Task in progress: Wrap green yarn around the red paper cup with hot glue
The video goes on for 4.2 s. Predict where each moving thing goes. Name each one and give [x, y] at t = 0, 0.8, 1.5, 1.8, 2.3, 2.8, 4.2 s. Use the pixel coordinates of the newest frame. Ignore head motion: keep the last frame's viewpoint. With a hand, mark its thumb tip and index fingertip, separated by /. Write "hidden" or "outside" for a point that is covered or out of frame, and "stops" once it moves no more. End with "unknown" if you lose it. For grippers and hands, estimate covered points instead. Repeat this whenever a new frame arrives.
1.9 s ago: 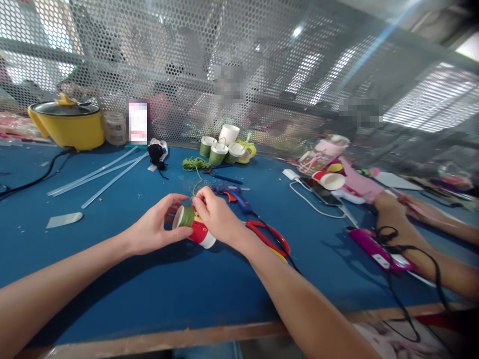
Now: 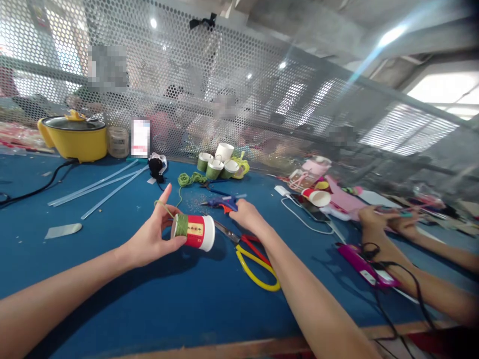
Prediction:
blue hot glue gun: [225, 204] [234, 220] [229, 231] [230, 225] [231, 223] [230, 219] [231, 230]
left hand: [187, 236]/[171, 187] [182, 231]/[171, 185] [182, 232]/[172, 186] [181, 237]/[176, 187] [181, 240]/[181, 190] stops
right hand: [231, 214]/[230, 209] [222, 228]/[226, 239] [222, 237]/[217, 237] [223, 233]/[218, 237] [223, 234]/[223, 243] [222, 229]/[237, 248] [224, 239]/[221, 246]

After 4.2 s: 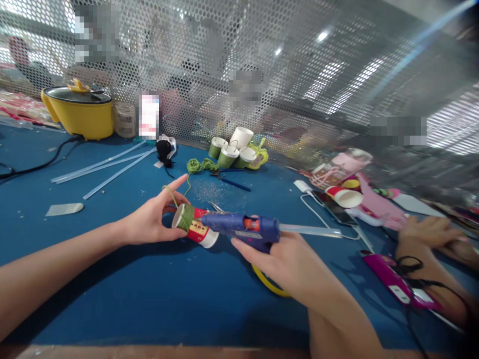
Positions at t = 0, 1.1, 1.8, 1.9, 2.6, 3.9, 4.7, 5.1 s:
red paper cup partly wrapped in green yarn: [195, 226] [196, 228] [194, 227] [195, 227] [199, 229] [195, 227] [201, 232] [203, 234]
blue hot glue gun: [245, 227] [246, 226] [245, 228] [246, 225] [243, 214] [245, 206] stops
left hand: [187, 231]/[188, 175] [187, 233]/[187, 178] [187, 232]/[187, 177] [186, 232]/[190, 178] [184, 235]/[193, 182] [188, 232]/[189, 179] [189, 241]/[194, 187] [188, 241]/[197, 187]
right hand: [236, 236]/[231, 243] [235, 235]/[229, 238] [235, 235]/[234, 249] [237, 232]/[230, 245] [230, 226]/[243, 243] [180, 205]/[183, 213] [198, 195]/[202, 201] [196, 198]/[199, 206]

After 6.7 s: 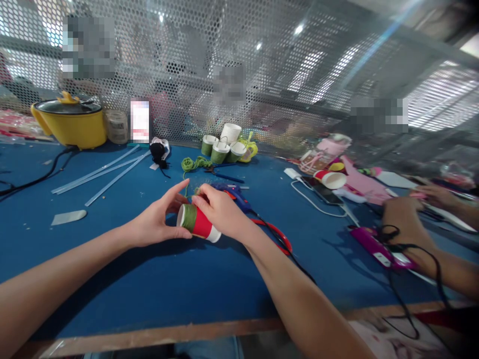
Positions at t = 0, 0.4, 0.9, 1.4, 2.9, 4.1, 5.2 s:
red paper cup partly wrapped in green yarn: [198, 222] [198, 223] [191, 221] [199, 225] [196, 217] [187, 211] [188, 211]
blue hot glue gun: [235, 195] [235, 195] [235, 195] hidden [232, 184] [224, 209] [225, 206]
left hand: [192, 235]/[190, 180] [193, 232]/[190, 182] [187, 224]/[186, 187] [190, 228]/[189, 190] [186, 221]/[183, 174] [180, 212]/[174, 171] [180, 216]/[181, 171]
right hand: [195, 196]/[201, 203] [193, 198]/[195, 204] [190, 201]/[190, 206] [197, 170]/[199, 174] [236, 194]/[235, 195] [220, 215]/[215, 215] [224, 212]/[220, 217]

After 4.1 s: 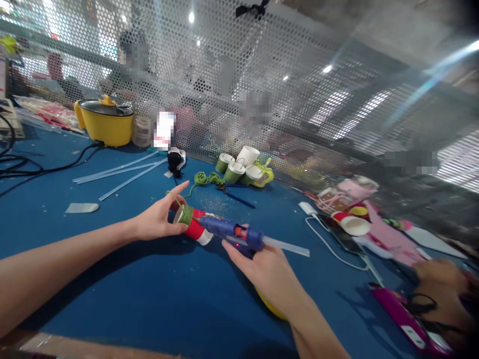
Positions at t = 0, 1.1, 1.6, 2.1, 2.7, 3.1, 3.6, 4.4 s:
left hand: [186, 226]/[188, 183] [186, 229]/[196, 185] [185, 229]/[195, 185] [186, 234]/[200, 189] [186, 235]/[200, 189] [186, 233]/[199, 187] [186, 233]/[200, 188] [187, 230]/[194, 182]
right hand: [228, 238]/[222, 237] [233, 236]/[227, 240] [231, 240]/[225, 240] [234, 238]/[227, 238] [234, 238]/[227, 238] [233, 241]/[228, 242] [235, 238]/[229, 241] [230, 245]/[228, 249]

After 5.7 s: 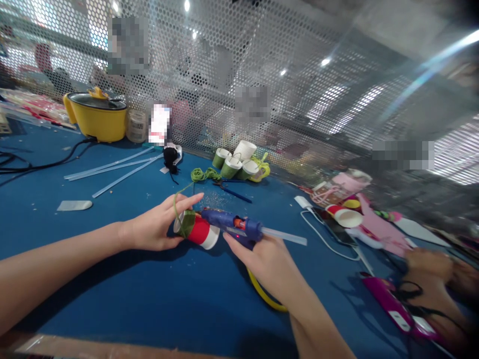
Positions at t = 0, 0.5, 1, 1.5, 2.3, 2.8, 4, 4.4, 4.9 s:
red paper cup partly wrapped in green yarn: [197, 230] [197, 231] [195, 228] [195, 224] [189, 228] [199, 238] [202, 245] [200, 240] [192, 239]
blue hot glue gun: [236, 224] [238, 227] [238, 229] [249, 195] [250, 214] stops
left hand: [182, 234]/[204, 192] [182, 234]/[203, 192] [180, 232]/[200, 189] [181, 229]/[195, 183] [187, 235]/[195, 183] [185, 242]/[198, 190] [185, 249]/[208, 199] [193, 245]/[198, 196] [191, 233]/[195, 196]
right hand: [230, 230]/[223, 231] [230, 232]/[224, 231] [233, 235]/[226, 236] [243, 202]/[244, 214] [181, 217]/[183, 215] [198, 203]/[199, 211] [198, 214]/[201, 221] [197, 211]/[202, 219] [193, 214]/[194, 221]

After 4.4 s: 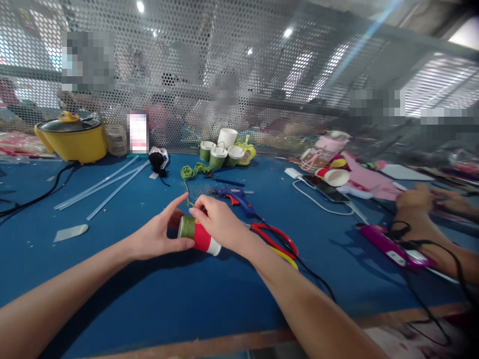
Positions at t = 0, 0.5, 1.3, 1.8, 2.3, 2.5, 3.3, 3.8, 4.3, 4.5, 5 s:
red paper cup partly wrapped in green yarn: [199, 235] [192, 236] [191, 236] [199, 235] [202, 240] [201, 236] [193, 223] [190, 223] stops
blue hot glue gun: [237, 198] [237, 198] [237, 198] [237, 198] [237, 198] [230, 192] [229, 202] [224, 215] [222, 224] stops
left hand: [193, 241]/[189, 194] [189, 231]/[186, 194] [187, 230]/[184, 195] [191, 239]/[190, 213] [193, 244]/[185, 190] [191, 240]/[181, 187] [184, 229]/[179, 180] [183, 228]/[177, 179] [182, 228]/[176, 178] [182, 228]/[176, 179] [181, 230]/[179, 180]
right hand: [191, 208]/[197, 215] [188, 212]/[190, 218] [186, 213]/[189, 218] [187, 184]/[191, 189] [201, 169]/[203, 179] [238, 195]/[238, 197] [221, 215]/[227, 223] [221, 225]/[222, 233] [219, 230]/[229, 239] [219, 232]/[232, 240] [221, 231]/[233, 240]

